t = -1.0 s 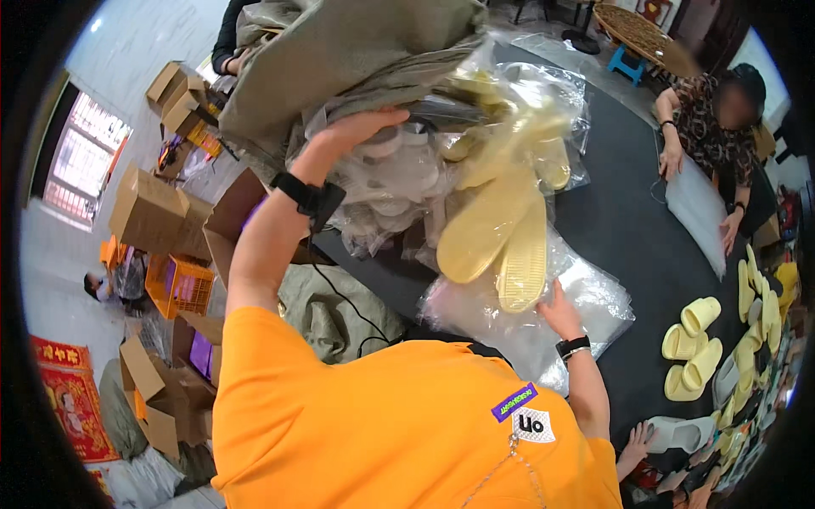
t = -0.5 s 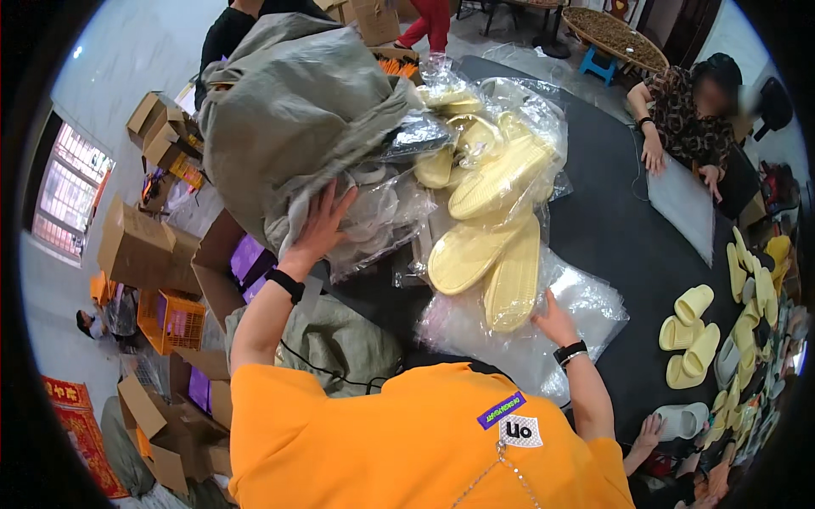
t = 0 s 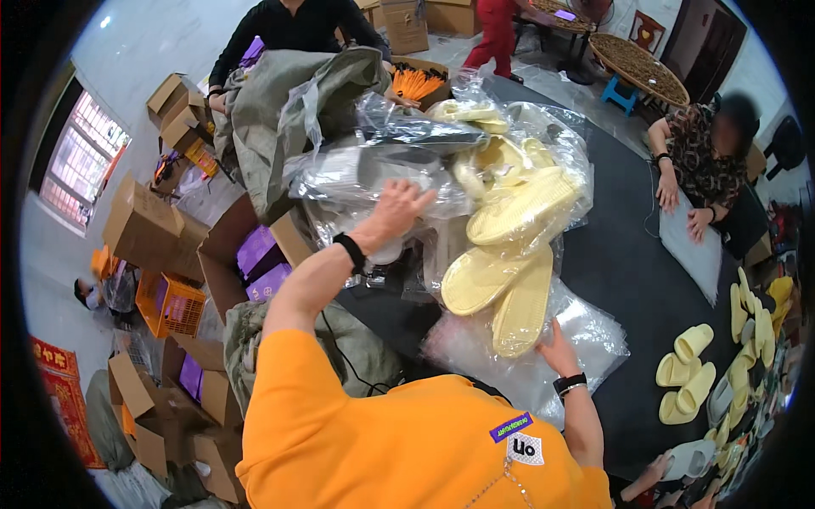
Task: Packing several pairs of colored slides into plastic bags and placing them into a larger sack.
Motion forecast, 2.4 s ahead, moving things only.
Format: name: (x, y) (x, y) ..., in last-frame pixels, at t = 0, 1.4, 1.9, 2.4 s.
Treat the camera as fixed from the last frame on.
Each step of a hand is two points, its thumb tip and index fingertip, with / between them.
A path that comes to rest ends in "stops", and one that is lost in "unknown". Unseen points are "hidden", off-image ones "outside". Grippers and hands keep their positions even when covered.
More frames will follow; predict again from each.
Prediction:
bagged gray slides: (369, 178) (436, 206) stops
bagged yellow slides: (502, 290) (512, 276) (514, 279) (529, 268)
left hand: (416, 204)/(433, 192) (507, 314)/(524, 296) (480, 282)/(510, 254) (486, 255)/(516, 242)
right hand: (539, 346)/(557, 319) (538, 345)/(556, 324) (545, 365)/(558, 348) (521, 380)/(547, 354)

